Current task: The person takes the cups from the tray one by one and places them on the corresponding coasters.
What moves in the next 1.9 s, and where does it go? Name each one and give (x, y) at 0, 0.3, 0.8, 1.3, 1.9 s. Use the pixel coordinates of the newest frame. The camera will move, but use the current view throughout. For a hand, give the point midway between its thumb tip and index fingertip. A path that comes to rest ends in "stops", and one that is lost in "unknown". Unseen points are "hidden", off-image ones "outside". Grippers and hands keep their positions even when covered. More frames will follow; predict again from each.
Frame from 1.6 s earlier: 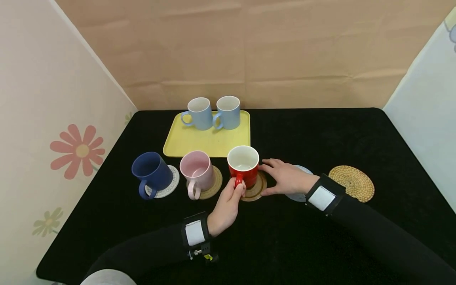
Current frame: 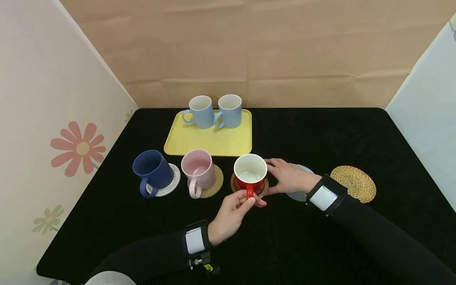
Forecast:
left hand: (261, 200) (262, 200) (261, 202) (241, 204) unknown

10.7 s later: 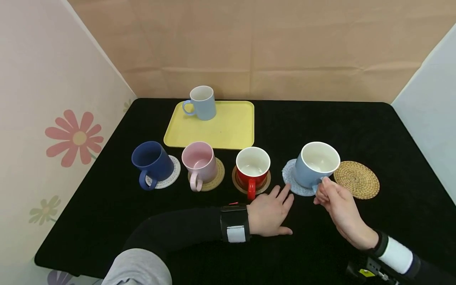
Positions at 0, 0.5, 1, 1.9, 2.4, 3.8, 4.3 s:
left hand: (298, 218) (299, 219) (299, 219) (299, 219) (299, 219) (304, 224) (252, 142)
right hand: (333, 190) (328, 193) (323, 193) (320, 192) (324, 186) (357, 165) (357, 134)

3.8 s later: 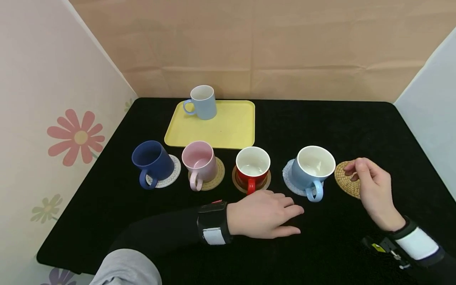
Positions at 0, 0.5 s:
left hand: (304, 225) (251, 141)
right hand: (358, 165) (358, 134)

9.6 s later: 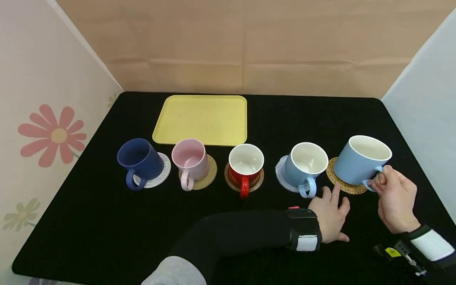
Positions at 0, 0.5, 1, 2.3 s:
right hand: (392, 177) (385, 187) (382, 192) (383, 192)

